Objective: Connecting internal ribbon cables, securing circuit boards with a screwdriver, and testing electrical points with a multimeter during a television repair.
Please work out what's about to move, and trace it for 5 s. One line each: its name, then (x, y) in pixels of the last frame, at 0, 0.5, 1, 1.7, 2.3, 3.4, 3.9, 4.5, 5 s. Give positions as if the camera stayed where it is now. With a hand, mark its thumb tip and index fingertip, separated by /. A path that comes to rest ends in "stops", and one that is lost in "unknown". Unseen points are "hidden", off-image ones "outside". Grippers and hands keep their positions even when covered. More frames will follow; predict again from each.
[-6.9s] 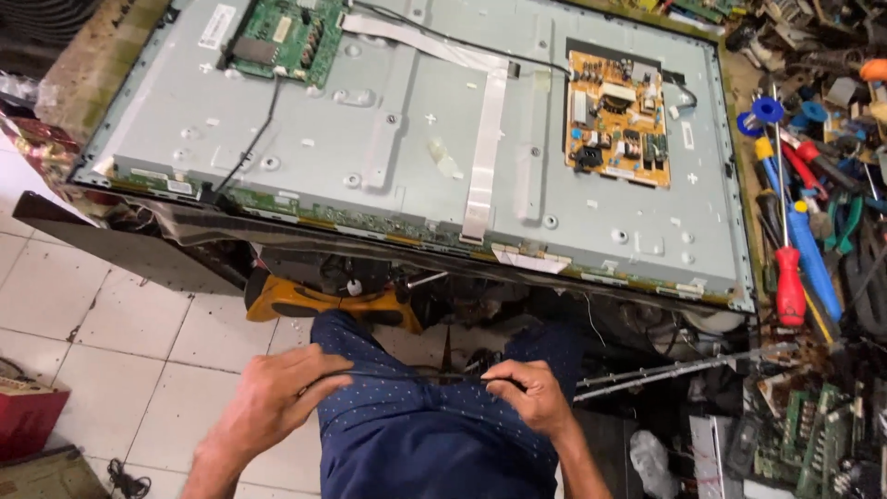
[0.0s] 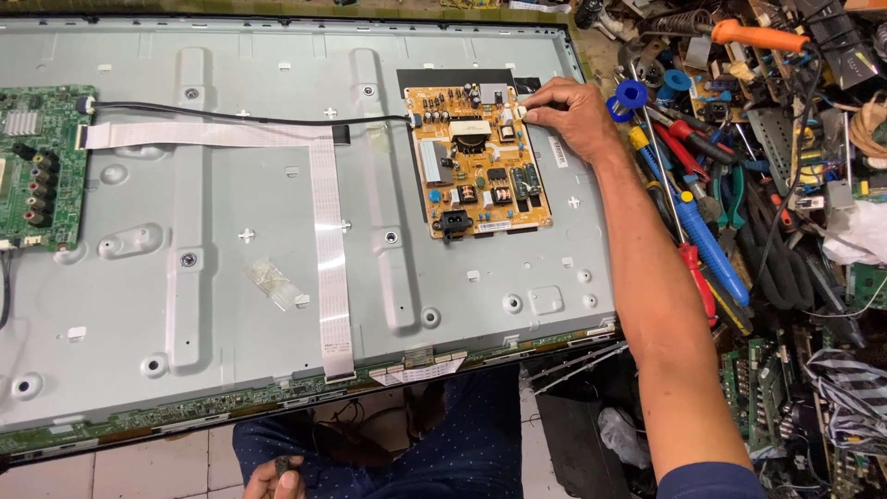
black power cord: (288, 466) hidden hidden (286, 463) (273, 460) outside (414, 417) outside (562, 463)
right hand: (524, 117)/(524, 105) (522, 120)/(521, 109) (523, 118)/(522, 108) (539, 113)/(531, 89) (539, 127)/(539, 84) (369, 462)/(364, 464) (446, 392)/(433, 384) outside (559, 383)/(547, 361)

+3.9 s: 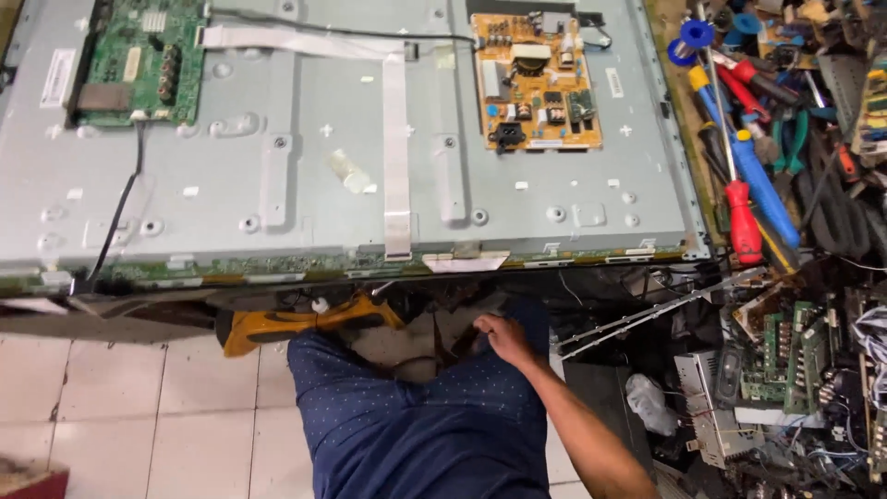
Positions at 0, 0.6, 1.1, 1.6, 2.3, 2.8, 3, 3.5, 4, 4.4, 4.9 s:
black power cord: (450, 353) (456, 399) (607, 296) (616, 238) (606, 233) (607, 227) (610, 231) (603, 228) (598, 237) (591, 265) (524, 251)
right hand: (482, 335)/(471, 326) (435, 408)/(418, 376) (612, 225)/(602, 209) (549, 115)/(570, 134) (551, 118)/(554, 131) (525, 130)/(543, 138) (526, 133)/(534, 135) (537, 136)/(533, 140) (519, 132)/(535, 140) (537, 179)/(546, 126) (483, 381)/(471, 390)

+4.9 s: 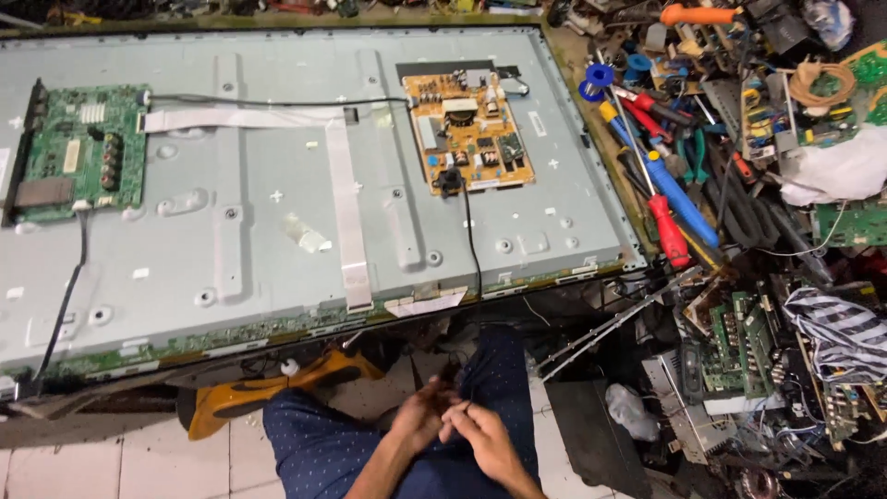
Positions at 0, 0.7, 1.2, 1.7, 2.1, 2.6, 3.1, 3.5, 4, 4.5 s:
black power cord: (478, 277) (508, 255) (506, 259) (505, 271) (496, 277) (508, 278) (502, 311) (496, 290) (490, 310) (490, 289)
green plaid cloth: (571, 69) (571, 69) (571, 69) (571, 69) (571, 69) (300, 361) (306, 384) (314, 330) (314, 325) (341, 324)
left hand: (435, 381)/(441, 385) (384, 432)/(398, 430) (305, 435)/(319, 405) (402, 436)/(405, 458) (411, 452)/(411, 462) (331, 344)/(333, 357) (290, 354)/(353, 347) (258, 318)/(333, 309) (276, 318)/(326, 295) (302, 330)/(329, 293)
right hand: (455, 412)/(446, 424) (443, 390)/(439, 379) (389, 452)/(373, 447) (354, 411)/(345, 380) (396, 392)/(384, 377) (464, 443)/(458, 416) (475, 426)/(478, 413) (552, 406)/(550, 396) (434, 367)/(441, 378) (433, 322)/(461, 344)

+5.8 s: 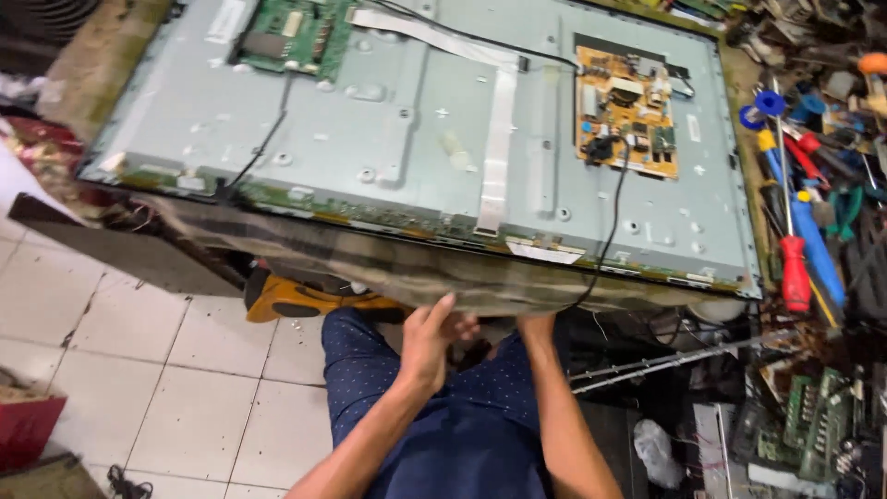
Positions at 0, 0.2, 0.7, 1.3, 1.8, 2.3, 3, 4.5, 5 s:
left hand: (451, 296)/(453, 312) (429, 308)/(439, 320) (257, 256)/(249, 253) (244, 206)/(213, 204) (245, 207)/(215, 205) (244, 203)/(218, 207) (243, 212)/(216, 208) (236, 212)/(221, 240) (247, 223)/(231, 222)
right hand: (507, 278)/(516, 274) (515, 311)/(525, 303) (529, 356)/(528, 350) (531, 352)/(527, 348) (534, 345)/(529, 343) (537, 343)/(531, 340) (540, 340)/(534, 338) (582, 326)/(576, 321) (602, 301)/(600, 283)

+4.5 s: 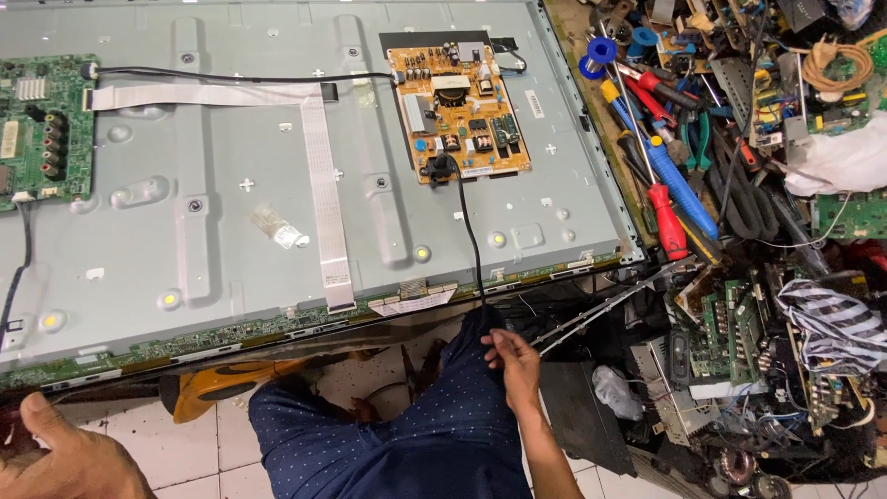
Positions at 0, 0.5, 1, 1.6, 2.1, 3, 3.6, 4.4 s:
black power cord: (480, 277) (480, 277) (480, 277) (464, 271) (467, 270) (472, 275) (489, 247) (522, 305)
left hand: (29, 399)/(24, 439) (48, 407)/(19, 421) (202, 359)/(209, 373) (284, 341)/(308, 349) (316, 336)/(336, 346) (333, 335)/(354, 357) (303, 323)/(339, 345) (205, 150)/(274, 169)
right hand: (499, 335)/(494, 329) (496, 326)/(492, 302) (489, 311)/(474, 311) (464, 307)/(451, 317) (457, 316)/(453, 319) (456, 313)/(449, 320) (482, 280)/(470, 283) (528, 107)/(519, 134)

